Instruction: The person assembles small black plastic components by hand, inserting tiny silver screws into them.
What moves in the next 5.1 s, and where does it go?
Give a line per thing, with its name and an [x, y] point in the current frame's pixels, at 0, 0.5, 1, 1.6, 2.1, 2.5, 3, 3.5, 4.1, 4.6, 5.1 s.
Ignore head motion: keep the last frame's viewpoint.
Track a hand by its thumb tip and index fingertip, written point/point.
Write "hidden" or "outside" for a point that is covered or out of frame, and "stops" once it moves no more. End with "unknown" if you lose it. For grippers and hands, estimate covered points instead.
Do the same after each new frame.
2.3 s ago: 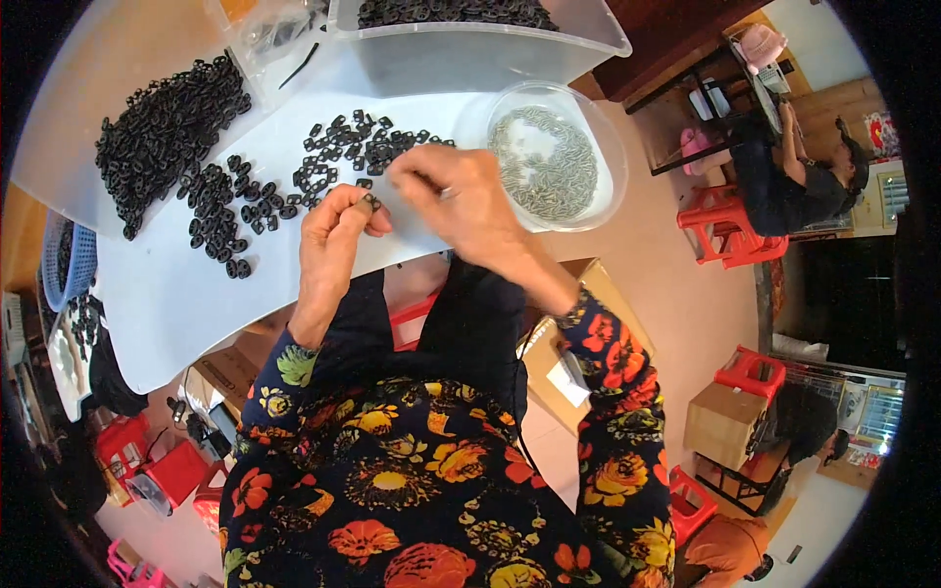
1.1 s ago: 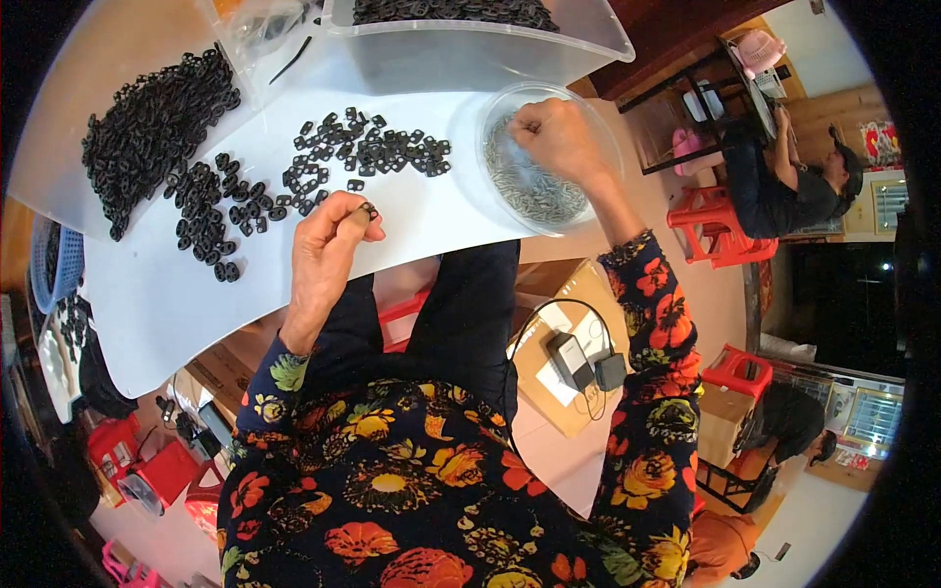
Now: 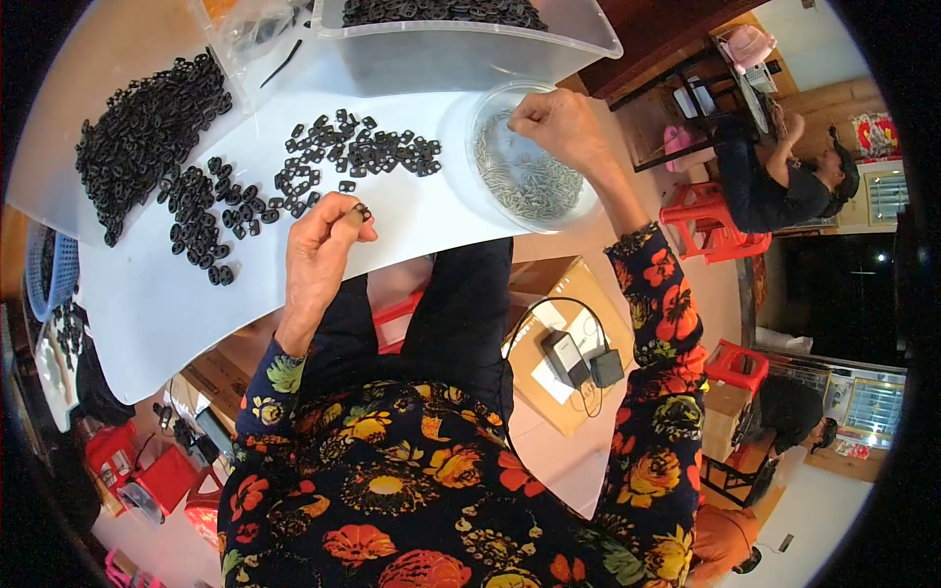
small black plastic frame piece: [362, 212] [365, 211] [368, 207] [371, 211] [372, 210] [372, 209] [370, 204] [371, 204] [377, 201] [370, 203] [363, 201]
black oval plastic shell: hidden hidden hidden hidden hidden hidden hidden hidden hidden [262, 182] [321, 187]
left hand: [355, 214]/[366, 216] [356, 212]/[367, 217] [359, 211]/[370, 209] [361, 221]/[367, 225] [362, 220]/[370, 222] [364, 222]/[372, 221] [369, 219]/[377, 226] [364, 215]/[374, 219] [297, 215]/[305, 213] [255, 189]/[258, 176] [306, 184]/[321, 192]
right hand: [523, 120]/[524, 121] [521, 124]/[523, 122] [401, 213]/[399, 207] [383, 199]/[380, 182] [382, 198]/[375, 179] [378, 200]/[374, 189] [376, 195]/[379, 200] [372, 192]/[375, 199] [378, 201]/[381, 198] [372, 204]/[375, 199] [370, 206]/[359, 189]

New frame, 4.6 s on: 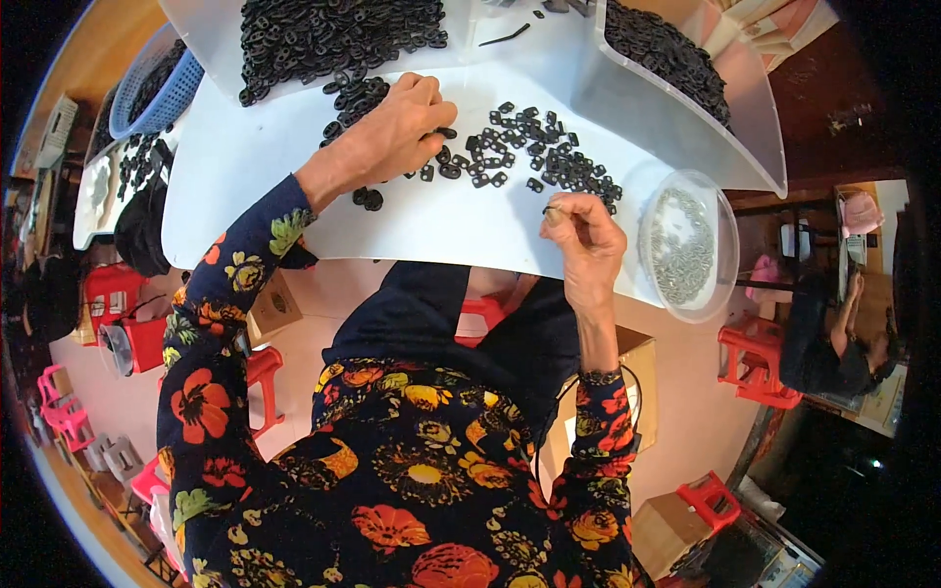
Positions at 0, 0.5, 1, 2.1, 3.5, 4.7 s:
black oval plastic shell: [445, 132] [516, 172] [538, 185] [556, 189] [561, 185] [554, 197]
left hand: [434, 135]/[444, 124] [505, 162]/[512, 176] [530, 176]/[535, 190] [544, 185]/[534, 205] [548, 182]/[545, 194] [548, 188]/[532, 198]
right hand: [549, 212]/[554, 209] [549, 213]/[548, 193] [544, 212]/[554, 185] [556, 207]/[567, 180] [559, 201]/[576, 174] [539, 212]/[558, 188]

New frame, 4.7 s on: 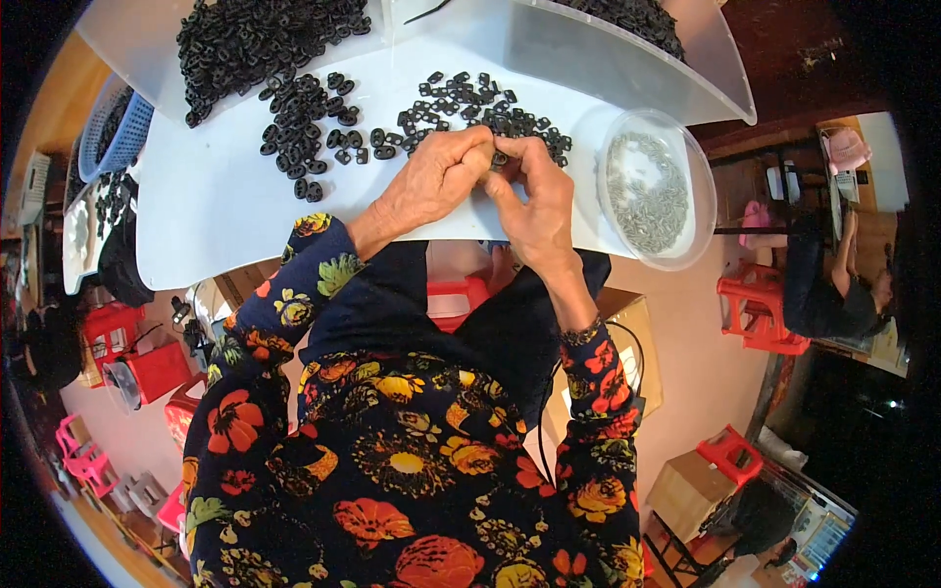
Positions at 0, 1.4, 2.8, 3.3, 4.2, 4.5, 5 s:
small black plastic frame piece: hidden hidden hidden hidden hidden [449, 108] [474, 150]
left hand: [488, 149]/[475, 163] [496, 144]/[481, 159] [497, 203]/[490, 208] [501, 210]/[497, 213] [497, 202]/[486, 209] [430, 152]/[440, 152] [462, 144]/[472, 148]
right hand: [486, 176]/[501, 148] [513, 153]/[512, 132] [427, 109]/[422, 101] [397, 134]/[398, 115] [420, 101]/[421, 92] [458, 113]/[463, 110] [483, 142]/[490, 147]

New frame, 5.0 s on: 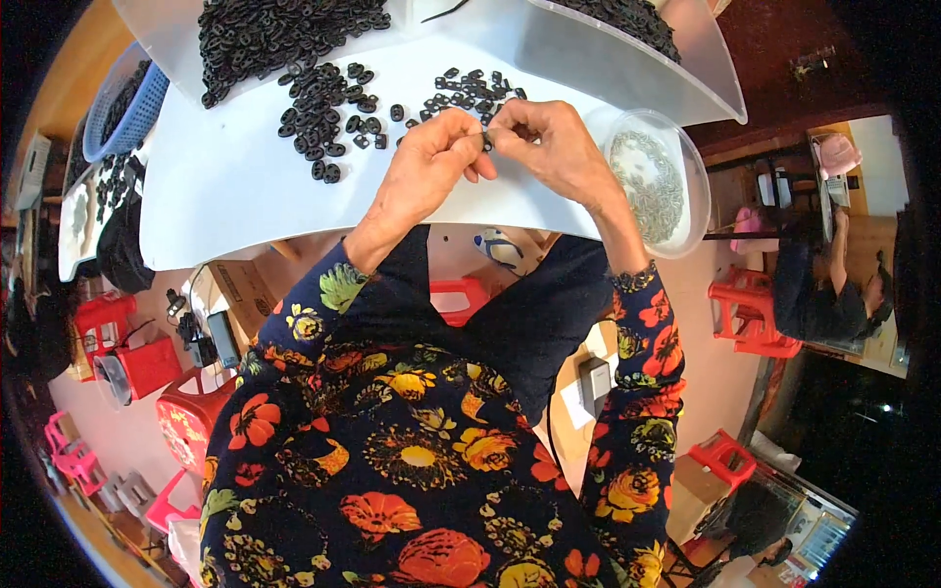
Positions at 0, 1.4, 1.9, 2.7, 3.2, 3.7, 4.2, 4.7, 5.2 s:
small black plastic frame piece: [487, 143] [502, 175] [500, 182] [502, 182] [503, 177] stops
left hand: [475, 136]/[484, 141] [499, 176]/[505, 181] [496, 183]/[501, 183] [498, 184]/[503, 183] [499, 181]/[503, 183] [501, 174]/[512, 174] [501, 180]/[509, 182] stops
right hand: [496, 135]/[502, 141] [676, 161]/[671, 152] [685, 162]/[679, 150] [666, 169]/[662, 171] [666, 164]/[667, 162] [557, 179]/[550, 165] [527, 171]/[525, 159] stops

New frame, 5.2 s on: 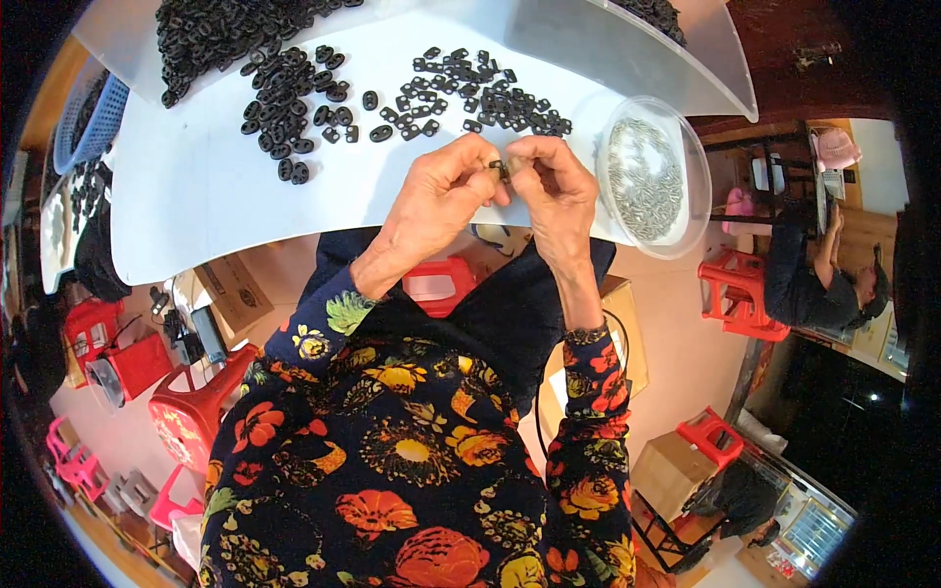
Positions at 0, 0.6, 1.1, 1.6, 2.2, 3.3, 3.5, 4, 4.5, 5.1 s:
small black plastic frame piece: [498, 169] [496, 165] [494, 158] [490, 152] [503, 159] [500, 154] [495, 158] [495, 157] [511, 146] [502, 145]
black oval plastic shell: [381, 132] [381, 132] [381, 132] [381, 132] hidden [385, 144] [385, 147] [463, 148] [492, 150] [492, 138]
left hand: [490, 174]/[497, 175] [487, 169]/[496, 175] [487, 162]/[498, 166] [485, 158]/[496, 162] [398, 141]/[402, 122] [369, 156]/[380, 131] [373, 160]/[382, 135] [448, 163]/[455, 153] [484, 149]/[496, 146] [477, 131]/[487, 129]
right hand: [513, 162]/[513, 154] [510, 159]/[507, 160] [518, 147]/[512, 156] [500, 146]/[500, 152] [508, 152]/[509, 148] [496, 158]/[497, 147] [493, 159]/[495, 149] [501, 161]/[497, 150] [513, 144]/[503, 138] [505, 148]/[499, 131]

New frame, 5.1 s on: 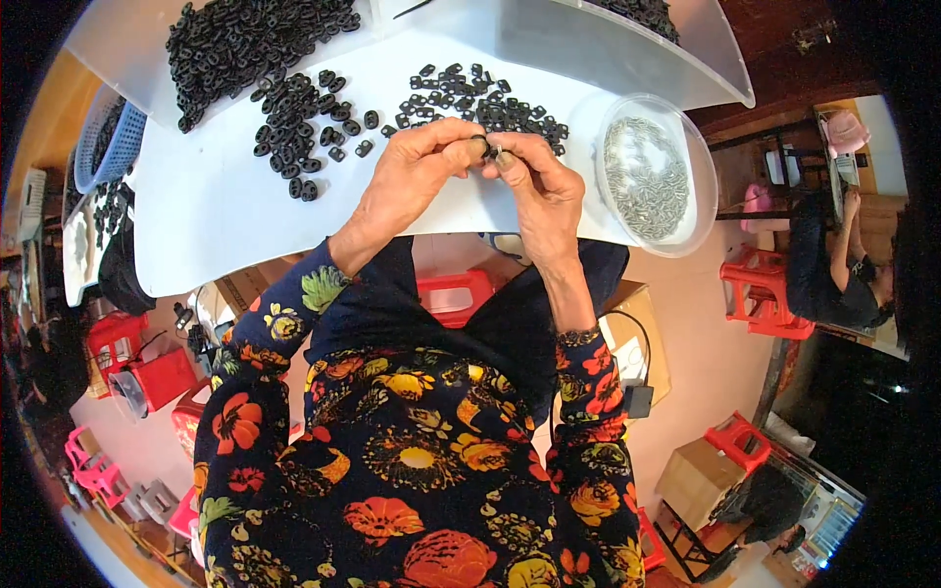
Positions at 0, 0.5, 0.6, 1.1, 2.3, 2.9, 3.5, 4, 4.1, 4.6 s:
left hand: [472, 143]/[484, 140] [476, 143]/[488, 139] [476, 146]/[484, 146] [465, 146]/[471, 164] [467, 132]/[479, 144] [478, 169]/[484, 159] [481, 118]/[489, 120] [498, 128]/[504, 117] [499, 131]/[510, 120] [494, 135]/[486, 160]
right hand: [500, 158]/[493, 141] [502, 155]/[499, 149] [512, 149]/[508, 146] [500, 160]/[501, 149] [504, 158]/[509, 144] [518, 153]/[524, 140] [500, 160]/[509, 141] [497, 163]/[507, 141] [498, 163]/[508, 142] [507, 157]/[519, 136]

